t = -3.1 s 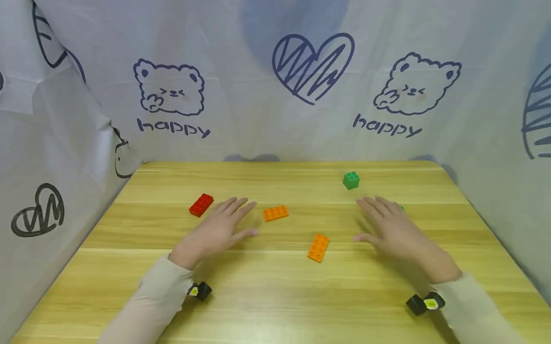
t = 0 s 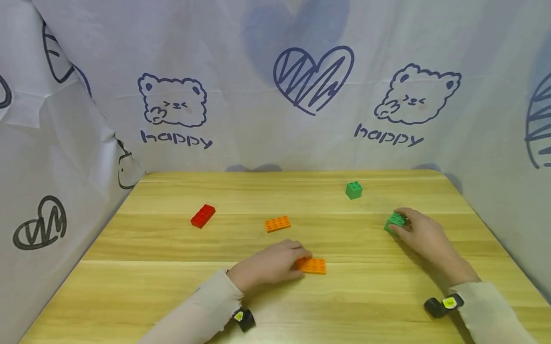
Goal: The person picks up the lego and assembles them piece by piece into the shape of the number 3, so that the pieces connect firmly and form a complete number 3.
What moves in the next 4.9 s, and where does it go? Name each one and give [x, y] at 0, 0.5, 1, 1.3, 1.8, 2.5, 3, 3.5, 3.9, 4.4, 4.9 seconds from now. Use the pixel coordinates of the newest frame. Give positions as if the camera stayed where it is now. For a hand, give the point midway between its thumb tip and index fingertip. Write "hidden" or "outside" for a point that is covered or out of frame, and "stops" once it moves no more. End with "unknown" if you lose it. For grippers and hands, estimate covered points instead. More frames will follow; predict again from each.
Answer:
green square lego brick: [395, 224] [384, 220] [363, 227] [346, 236] [327, 247] [320, 258] stops
left hand: [305, 260] [302, 261] [302, 261] [302, 261] [301, 261] [301, 261] [301, 262] [301, 262] [301, 262] [300, 258] [282, 229]
right hand: [385, 215] [375, 214] [354, 222] [339, 231] [319, 242] [311, 254] [310, 255] [311, 255] stops

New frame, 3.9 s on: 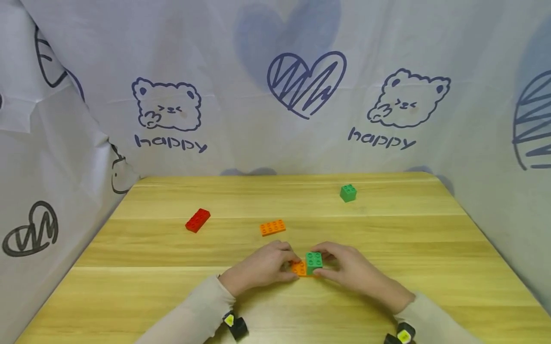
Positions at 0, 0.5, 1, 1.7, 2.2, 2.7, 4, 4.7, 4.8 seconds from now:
red rectangular lego brick: [198, 220] [198, 220] [198, 220] [198, 220] [198, 220] [200, 219] [203, 219] [222, 214] [225, 215]
left hand: [296, 265] [295, 260] [277, 232] [244, 212] [218, 210] [207, 213] [205, 214] [226, 211] [230, 212]

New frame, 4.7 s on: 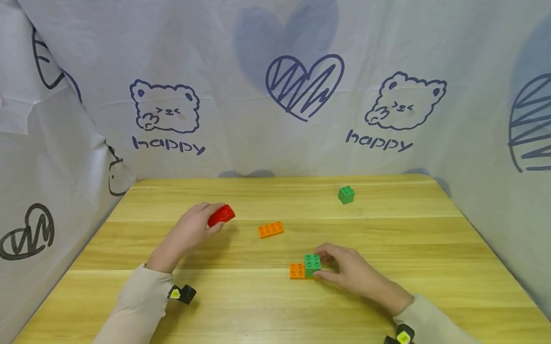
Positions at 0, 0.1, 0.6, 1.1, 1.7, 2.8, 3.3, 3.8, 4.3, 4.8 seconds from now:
red rectangular lego brick: [220, 216] [223, 217] [244, 224] [267, 233] [291, 246] [305, 259] stops
left hand: [225, 212] [228, 213] [249, 220] [272, 229] [293, 241] [306, 253] [310, 253] [310, 255] [310, 256] [304, 256]

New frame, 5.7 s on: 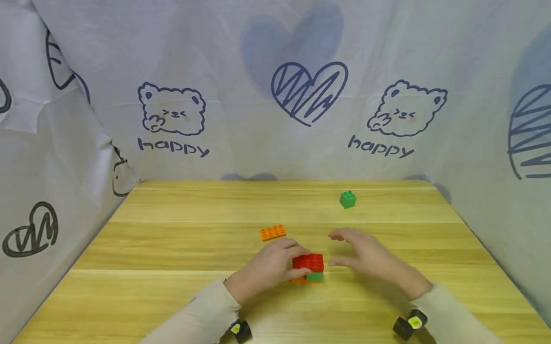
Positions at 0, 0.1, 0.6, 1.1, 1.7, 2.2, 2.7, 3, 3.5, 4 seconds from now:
green square lego brick: [348, 200] [348, 200] [348, 200] [348, 200] [347, 199] [348, 199] [348, 201] [349, 201] [345, 204] [338, 211]
right hand: [324, 244] [326, 238] [331, 216] [337, 200] [341, 194] [342, 195] [344, 196] [345, 196] [340, 199] [333, 207]

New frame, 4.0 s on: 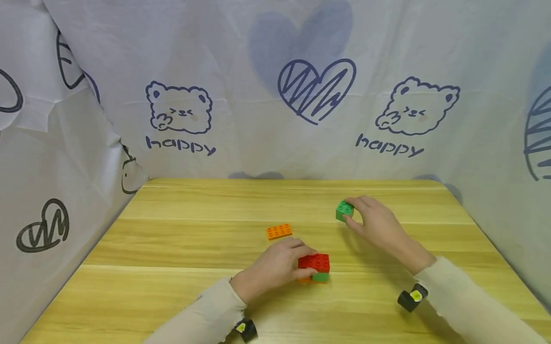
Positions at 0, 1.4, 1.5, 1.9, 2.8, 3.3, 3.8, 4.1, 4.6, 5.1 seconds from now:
green square lego brick: [344, 211] [329, 248] [328, 249] [325, 253] stops
left hand: [313, 259] [311, 260] [311, 260] [311, 260] [312, 259] [312, 259] [307, 249] [298, 238] [290, 229] [284, 225]
right hand: [339, 207] [324, 242] [323, 244] [320, 249] stops

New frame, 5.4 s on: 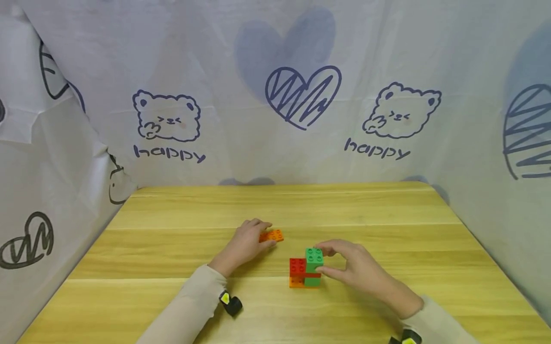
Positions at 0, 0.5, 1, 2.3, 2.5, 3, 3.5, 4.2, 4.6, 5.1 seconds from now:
flat orange lego plate: [271, 236] [271, 237] [273, 240] [287, 234] [290, 235] [300, 244] [307, 252] [307, 254] stops
left hand: [273, 230] [271, 233] [273, 237] [288, 230] [291, 231] [301, 240] [307, 248] stops

